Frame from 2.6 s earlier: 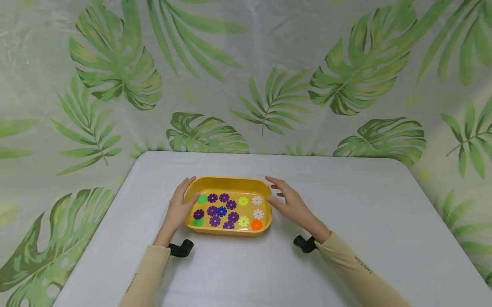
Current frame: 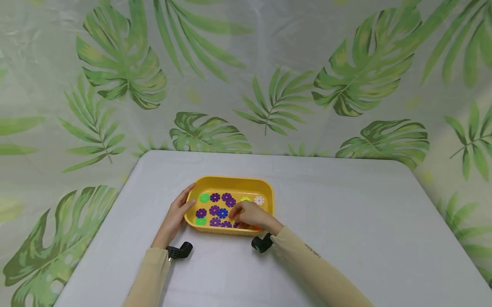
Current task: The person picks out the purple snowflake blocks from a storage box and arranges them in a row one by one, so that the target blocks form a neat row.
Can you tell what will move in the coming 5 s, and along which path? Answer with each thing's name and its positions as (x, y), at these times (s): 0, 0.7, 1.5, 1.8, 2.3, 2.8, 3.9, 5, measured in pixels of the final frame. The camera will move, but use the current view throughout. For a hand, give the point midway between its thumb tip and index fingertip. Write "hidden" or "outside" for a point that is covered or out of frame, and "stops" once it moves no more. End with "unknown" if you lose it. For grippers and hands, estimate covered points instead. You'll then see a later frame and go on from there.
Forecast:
purple snowflake block: (226, 225) (226, 224) (283, 199) (294, 204) (287, 208) hidden (287, 208) (287, 208)
purple snowflake block: (237, 225) (237, 225) (237, 225) (237, 225) (237, 225) (237, 225) (234, 215) (276, 196)
right hand: (236, 219) (229, 223) (285, 195) (299, 200) (292, 202) (256, 198) (236, 211) (280, 192)

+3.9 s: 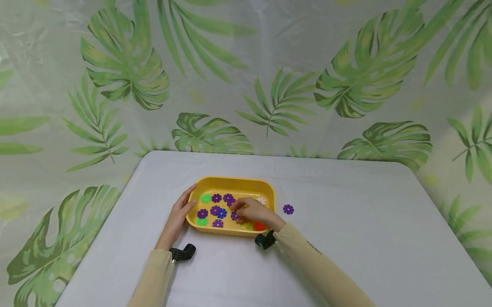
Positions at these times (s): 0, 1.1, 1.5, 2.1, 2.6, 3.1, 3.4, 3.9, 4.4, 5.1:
purple snowflake block: (235, 216) (277, 197) (302, 207) stops
purple snowflake block: (231, 203) (231, 203) (231, 203) (231, 203) (231, 203) (232, 203) (232, 204) (241, 199) (286, 196) (316, 212)
right hand: (237, 211) (281, 193) (306, 202) (300, 196) (251, 188) (234, 195) (233, 199) (244, 194) (289, 190) (319, 206)

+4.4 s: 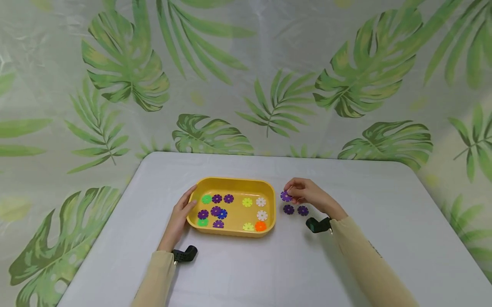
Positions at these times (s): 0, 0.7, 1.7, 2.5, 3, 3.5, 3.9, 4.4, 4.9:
purple snowflake block: (286, 196) (316, 212) stops
purple snowflake block: (218, 224) (218, 224) (218, 224) (218, 224) (220, 223) (232, 218) (257, 206) (296, 205) (327, 210)
right hand: (289, 190) (320, 206) (235, 207) (220, 222) (223, 226) (233, 213) (259, 201) (298, 199) (328, 205)

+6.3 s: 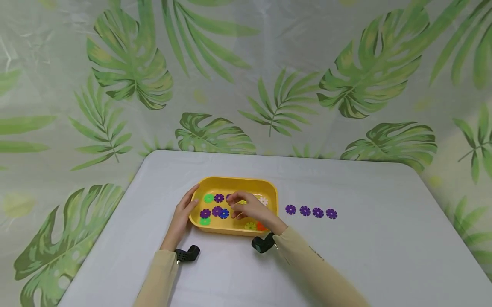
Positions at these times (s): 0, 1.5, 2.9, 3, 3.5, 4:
purple snowflake block: (217, 211) (227, 208) (339, 210) (344, 213) (346, 215) hidden
right hand: (233, 203) (231, 205) (341, 204) (347, 207) (351, 210) (323, 196)

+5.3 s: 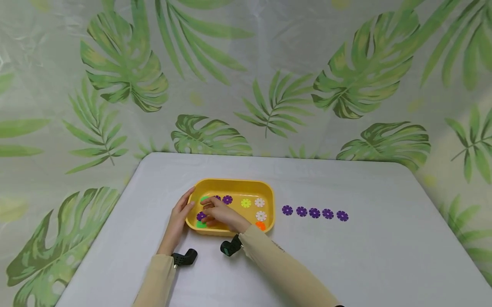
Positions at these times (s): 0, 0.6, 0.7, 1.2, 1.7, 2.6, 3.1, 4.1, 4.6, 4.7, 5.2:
purple snowflake block: (201, 217) (202, 216) (202, 216) (205, 214) (236, 203) (334, 204) (357, 217) stops
right hand: (206, 207) (204, 211) (204, 212) (209, 209) (240, 197) (337, 198) (361, 211) (267, 183) (232, 192) (230, 194) (228, 202)

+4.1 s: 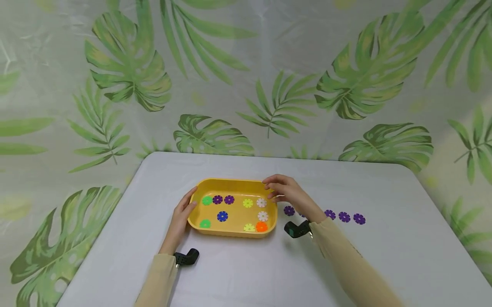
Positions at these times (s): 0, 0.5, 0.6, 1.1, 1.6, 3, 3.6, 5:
purple snowflake block: (229, 200) (229, 200) (229, 200) (229, 203) (235, 202) (366, 215) (374, 220) (374, 220)
right hand: (269, 183) (234, 192) (232, 194) (230, 202) (236, 199) (366, 209) (371, 208) (221, 193)

